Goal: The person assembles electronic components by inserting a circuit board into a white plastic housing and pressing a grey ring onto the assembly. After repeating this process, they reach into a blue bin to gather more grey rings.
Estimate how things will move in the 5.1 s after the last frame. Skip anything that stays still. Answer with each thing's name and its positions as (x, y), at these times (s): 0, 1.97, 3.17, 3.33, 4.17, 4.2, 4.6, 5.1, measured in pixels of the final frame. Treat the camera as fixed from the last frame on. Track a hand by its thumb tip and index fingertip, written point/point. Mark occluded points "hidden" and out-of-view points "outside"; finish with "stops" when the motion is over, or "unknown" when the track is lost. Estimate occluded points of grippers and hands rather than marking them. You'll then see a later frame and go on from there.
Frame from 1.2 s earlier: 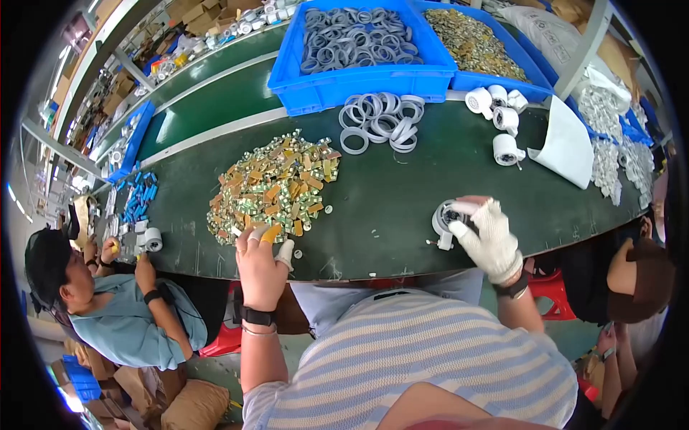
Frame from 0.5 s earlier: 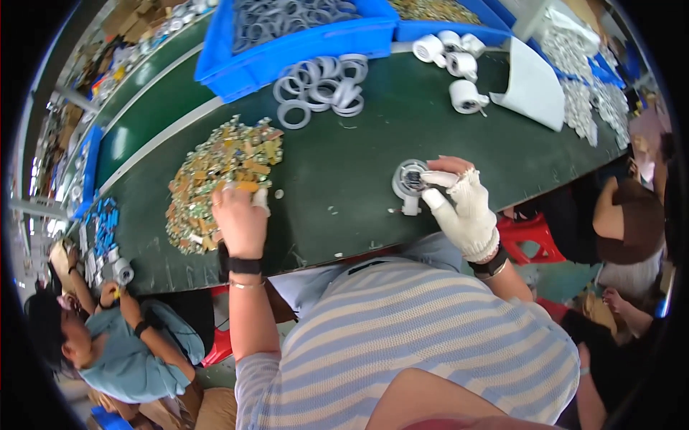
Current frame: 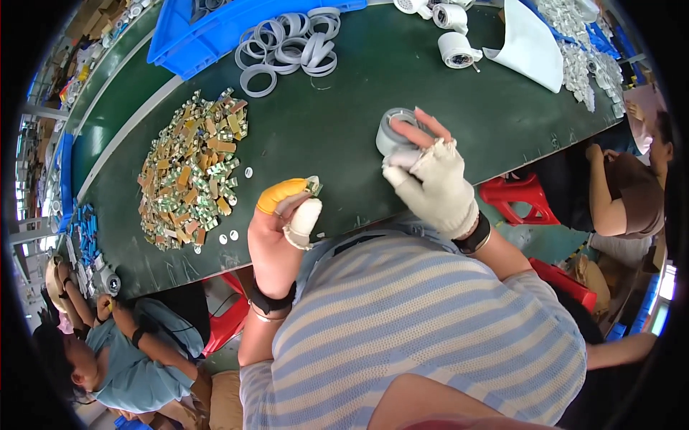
white plastic housing: (398, 134) (366, 190) (120, 252) (109, 220) (105, 265) stops
white plastic housing: (456, 49) (456, 49) (456, 49) (456, 49) (259, 180) (256, 186) (268, 199) (312, 167)
grey plastic ring: (258, 81) (258, 81) (258, 81) (258, 81) (259, 80) (263, 86) (322, 132) (323, 192)
small green circuit board: (313, 186) (348, 205) hidden hidden hidden hidden hidden hidden
left hand: (312, 206)/(301, 187) (344, 217)/(338, 198) (104, 255)/(99, 249) (114, 239)/(99, 233) (241, 194)/(247, 169) (242, 196)/(245, 171) (280, 210)/(243, 170) (337, 220)/(291, 149)
right hand: (394, 173)/(393, 164) (367, 204)/(369, 199) (370, 160)/(364, 140) (411, 83)/(414, 65) (261, 100)/(267, 91) (265, 102)/(271, 93) (362, 145)/(351, 144) (359, 178)/(340, 170)

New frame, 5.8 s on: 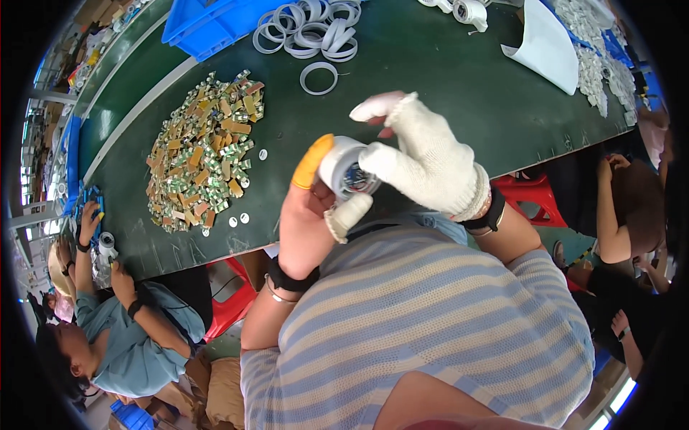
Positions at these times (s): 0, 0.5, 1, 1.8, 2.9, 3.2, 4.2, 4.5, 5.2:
white plastic housing: (348, 168) (379, 151) (406, 120) (387, 182) (384, 173) (384, 176) (120, 196) (113, 188) (113, 188)
white plastic housing: outside outside outside outside outside outside outside outside (400, 3)
white plastic housing: (469, 12) (469, 12) (469, 12) (469, 12) (469, 12) (469, 12) (457, 9) (446, 15) (463, 44)
white plastic housing: outside outside outside outside outside outside outside outside (434, 12)
white plastic housing: hidden hidden hidden hidden hidden hidden hidden outside (461, 9)
grey plastic ring: (356, 175) (386, 156) (407, 114) hidden hidden hidden hidden hidden hidden
small green circuit board: hidden hidden hidden (352, 181) (350, 187) (353, 193) (144, 161) (119, 158) (119, 158)
left hand: (368, 206)/(328, 137) (340, 204)/(308, 150) (233, 164)/(223, 155) (349, 192)/(338, 171) (344, 197)/(337, 185) (347, 204)/(341, 190) (121, 194)/(112, 188) (208, 198)/(188, 181) (283, 211)/(269, 194)
right hand: (367, 158)/(363, 116) (348, 125)/(375, 143) (408, 158)/(404, 149) (378, 187)/(381, 183) (367, 191)/(369, 181) (372, 200)/(371, 188) outside outside (401, 21)/(398, 3)

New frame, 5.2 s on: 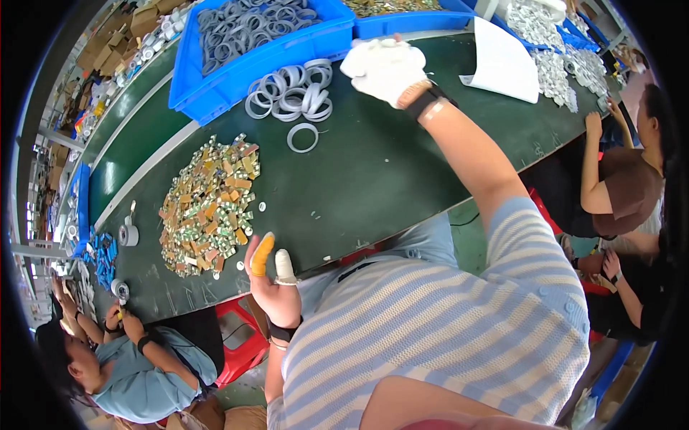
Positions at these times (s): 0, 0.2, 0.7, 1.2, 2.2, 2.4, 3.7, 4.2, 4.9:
white plastic housing: (357, 62) (317, 122) (258, 232) (312, 241) (313, 200) (312, 201) (380, 156) (383, 146) (383, 149)
grey plastic ring: (303, 138) (303, 138) (303, 142) (337, 209) (320, 216) (322, 216) hidden (384, 142) (384, 141)
left hand: (282, 253)/(269, 239) (297, 238)/(278, 202) (239, 240)/(246, 216) (321, 254)/(317, 214) (272, 215)/(297, 190) (282, 234)/(292, 187) (238, 203)/(234, 200) (237, 208)/(237, 198) (266, 211)/(260, 205)
right hand: (365, 76)/(361, 59) (331, 156)/(339, 128) (310, 155)/(311, 149) (368, 207)/(353, 201) (344, 215)/(332, 206) (348, 215)/(333, 204) (354, 140)/(360, 129) (386, 188)/(380, 170) (417, 48)/(401, 64)

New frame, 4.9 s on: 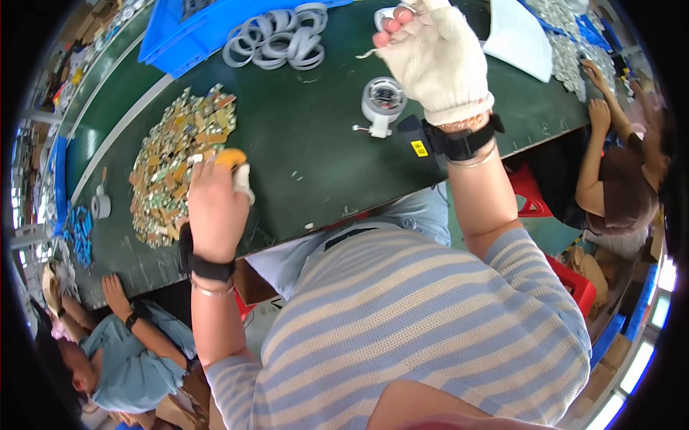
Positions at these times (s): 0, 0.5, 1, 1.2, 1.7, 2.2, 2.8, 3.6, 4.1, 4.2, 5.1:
white plastic housing: (383, 101) (383, 101) (383, 101) (383, 101) (383, 101) (384, 100) (348, 157) (353, 176) (360, 176) (360, 176) (361, 191)
small green circuit board: hidden hidden hidden hidden hidden hidden (305, 163) (308, 178) (317, 184) (317, 184) (329, 196)
left hand: (243, 171)/(236, 164) (235, 164)/(237, 151) (342, 168)/(368, 150) (320, 179)/(349, 156) (330, 174)/(366, 159) (237, 183)/(232, 174) (299, 176)/(293, 158) (294, 182)/(287, 161) (313, 199)/(305, 176) (313, 200)/(304, 179) (328, 210)/(319, 191)
right hand: outside/(422, 8) (350, 111)/(352, 93) (303, 110)/(283, 90) (252, 205)/(246, 178) (247, 137)/(239, 150) (387, 136)/(389, 120) (362, 135)/(361, 132) (331, 188)/(330, 181) (334, 183)/(336, 175) (334, 183)/(338, 174) (343, 196)/(349, 187)

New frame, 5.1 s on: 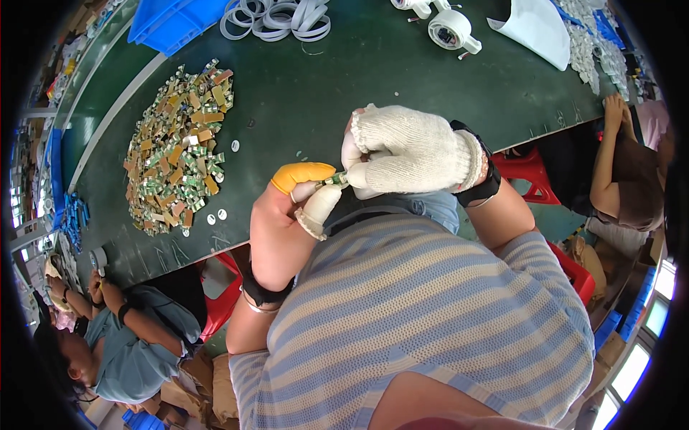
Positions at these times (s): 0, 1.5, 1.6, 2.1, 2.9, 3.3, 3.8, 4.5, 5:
white plastic housing: (368, 172) (82, 207) stops
white plastic housing: (450, 30) (425, 34) (411, 39) (281, 147) (295, 187) (316, 194) (320, 185) (267, 153) (293, 156)
grey plastic ring: hidden hidden hidden (310, 25) (362, 88) (332, 133) (328, 159) (329, 136) (305, 190)
bunch of grey rings: hidden (312, 19) (312, 19) (305, 13) (330, 51) stops
left hand: (336, 194)/(325, 173) (118, 200)/(97, 192) (219, 190)/(192, 150) (269, 160)/(271, 131) (300, 199)/(275, 153) (323, 216)/(317, 166) (318, 216)/(321, 167) (244, 163)/(249, 134) (330, 212)/(267, 140)
right hand: (353, 181)/(359, 170) (417, 48)/(437, 24) (405, 51)/(421, 24) (302, 21)/(300, 9) (377, 112)/(373, 102) (367, 162)/(354, 157) (362, 187)/(341, 152) (366, 126)/(343, 108) (343, 189)/(320, 166)

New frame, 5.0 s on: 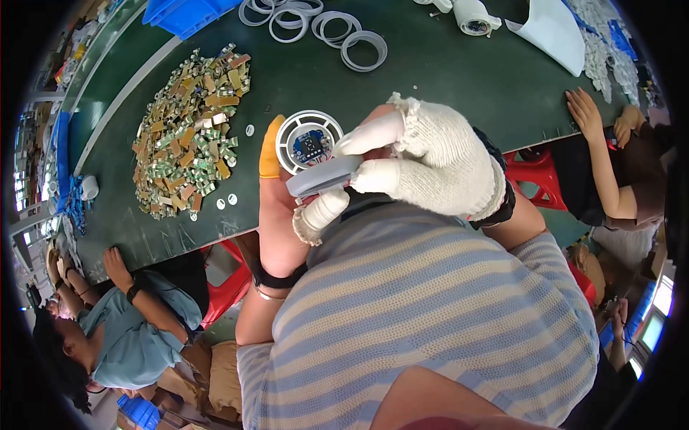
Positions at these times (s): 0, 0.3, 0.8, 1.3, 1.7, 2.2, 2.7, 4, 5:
white plastic housing: (310, 143) (305, 145) (318, 153) (389, 134) (418, 90) (385, 140) (385, 163) (387, 163) (142, 204)
grey plastic ring: (324, 176) (318, 172) (327, 159) (398, 140) (420, 85) hidden hidden hidden hidden
small green circuit board: hidden hidden hidden hidden hidden (330, 144) (350, 169) (350, 171) hidden
left hand: (346, 200)/(284, 126) (346, 197)/(278, 127) (351, 195)/(291, 123) (330, 193)/(290, 142) (235, 166)/(219, 167) (328, 161)/(323, 134) (350, 185)/(342, 154) (350, 183)/(339, 163) (104, 217)/(97, 205)
right hand: (362, 177)/(341, 153) (357, 175)/(342, 147) (355, 165)/(343, 111) (370, 125)/(375, 107) (408, 105)/(417, 94) (400, 127)/(400, 121) (369, 170)/(375, 161) (372, 174)/(374, 164) (394, 150)/(387, 132)

